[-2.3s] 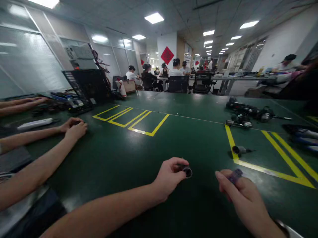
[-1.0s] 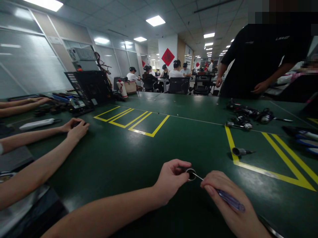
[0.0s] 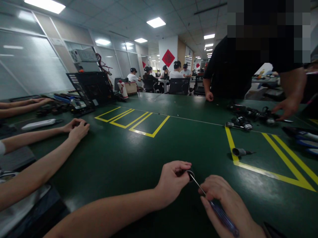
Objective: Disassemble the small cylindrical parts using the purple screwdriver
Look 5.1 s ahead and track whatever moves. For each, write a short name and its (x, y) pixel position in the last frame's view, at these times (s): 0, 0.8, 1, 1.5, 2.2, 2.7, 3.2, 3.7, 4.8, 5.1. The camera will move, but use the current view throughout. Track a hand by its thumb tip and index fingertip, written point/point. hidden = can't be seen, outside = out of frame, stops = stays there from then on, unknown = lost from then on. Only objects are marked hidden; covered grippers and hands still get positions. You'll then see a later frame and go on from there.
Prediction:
purple screwdriver: (215, 206) (213, 205) (213, 204) (226, 195) (228, 162) (215, 166) (207, 157) (215, 166) (206, 159) (204, 159)
gray cylindrical part with shaft: (190, 175) (189, 175) (189, 174) (187, 163) (190, 145) (192, 152) (192, 152) stops
left hand: (190, 175)/(192, 170) (188, 174)/(190, 168) (189, 174)/(190, 168) (190, 177)/(189, 155) (195, 151)/(194, 143) (198, 154)/(195, 153) (198, 153)/(195, 154) (195, 152)/(194, 152) stops
right hand: (209, 199)/(203, 201) (207, 200)/(202, 200) (207, 199)/(201, 199) (215, 190)/(216, 194) (220, 156)/(219, 158) (206, 163)/(204, 165) (211, 157)/(209, 160) (206, 162)/(202, 165) (208, 159)/(204, 162) (207, 159)/(203, 163)

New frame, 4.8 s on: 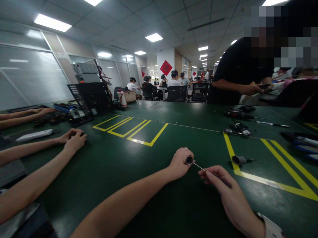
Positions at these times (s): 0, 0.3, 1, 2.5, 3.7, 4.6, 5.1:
purple screwdriver: (205, 171) (203, 171) (203, 170) (203, 169) (213, 179) (205, 170) (205, 171)

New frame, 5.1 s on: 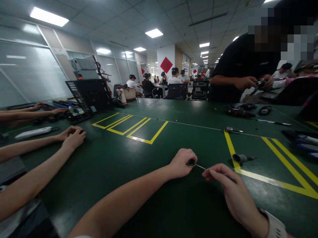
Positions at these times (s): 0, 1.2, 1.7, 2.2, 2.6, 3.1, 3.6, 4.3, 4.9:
purple screwdriver: (206, 169) (213, 175) (216, 178) (217, 178) (217, 179) (215, 175) (217, 176) (212, 173) (214, 177)
right hand: (210, 169)/(206, 174) (208, 172)/(204, 174) (206, 175)/(203, 178) (208, 175)/(205, 179) (205, 175)/(204, 180) (208, 173)/(204, 177) (208, 172)/(206, 178) (206, 172)/(202, 174) (205, 174)/(201, 176)

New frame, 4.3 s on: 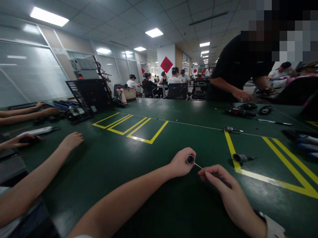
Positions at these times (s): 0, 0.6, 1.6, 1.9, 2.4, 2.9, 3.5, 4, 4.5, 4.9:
purple screwdriver: (211, 173) (214, 177) (205, 168) (206, 168) (220, 173) (211, 179) (217, 176) (296, 149) (280, 155) (280, 148)
gray cylindrical part with shaft: (190, 159) (189, 160) (191, 164) (190, 163) (185, 151) (200, 175) (205, 174) (279, 150) (271, 162) (261, 156)
left hand: (194, 164)/(194, 161) (194, 165)/(194, 163) (194, 167)/(195, 167) (194, 167)/(195, 165) (194, 154)/(189, 151) (202, 184)/(206, 167) (204, 181)/(207, 159) (208, 180)/(207, 157) (207, 180)/(209, 159) (207, 179)/(208, 161)
right hand: (206, 172)/(202, 174) (205, 174)/(201, 176) (210, 168)/(207, 172) (211, 167)/(208, 170) (214, 170)/(210, 169) (202, 181)/(203, 179) (208, 177)/(209, 175) (270, 142)/(282, 142) (268, 158)/(272, 158) (263, 146)/(266, 145)

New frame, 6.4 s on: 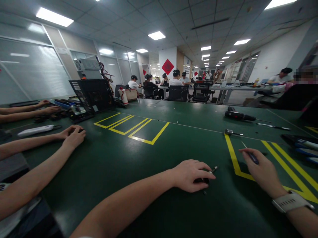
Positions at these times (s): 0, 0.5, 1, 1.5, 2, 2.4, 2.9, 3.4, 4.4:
purple screwdriver: (251, 155) (250, 156) (245, 157) (239, 157) (221, 170) (226, 174) (226, 172) (232, 157) (216, 165)
gray cylindrical part with shaft: (208, 175) (207, 175) (207, 173) (196, 158) (193, 156) (192, 153) (192, 154) (194, 157) (192, 153)
left hand: (207, 187)/(216, 179) (206, 183)/(213, 179) (210, 190)/(211, 184) (199, 161)/(200, 154) (194, 154)/(195, 151) (191, 152)/(194, 147) (192, 155)/(194, 148) (193, 158)/(195, 151) (191, 153)/(193, 147)
right hand: (244, 152)/(241, 151) (242, 154)/(239, 153) (237, 157)/(234, 151) (233, 151)/(228, 157) (215, 164)/(215, 171) (215, 173)/(215, 183) (215, 169)/(212, 174) (226, 151)/(221, 156) (206, 164)/(206, 171)

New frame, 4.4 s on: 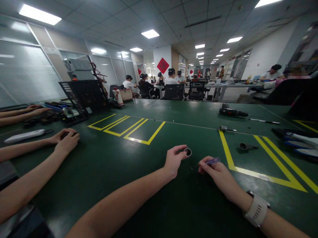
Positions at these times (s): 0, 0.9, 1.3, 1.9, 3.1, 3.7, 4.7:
purple screwdriver: (209, 163) (214, 167) (209, 171) (207, 174) (209, 185) (211, 180) (210, 183)
gray cylindrical part with shaft: (187, 152) (190, 154) (189, 155) (190, 156) (189, 154) (193, 158) (192, 159)
left hand: (186, 152)/(187, 146) (192, 157)/(190, 148) (190, 157)/(190, 150) (191, 158)/(191, 152) (189, 157)/(190, 148) (193, 160)/(194, 152) (194, 161)/(194, 155)
right hand: (199, 162)/(200, 169) (204, 163)/(199, 162) (201, 168)/(195, 164) (200, 172)/(194, 167) (199, 183)/(196, 186) (203, 175)/(195, 170) (203, 177)/(194, 172)

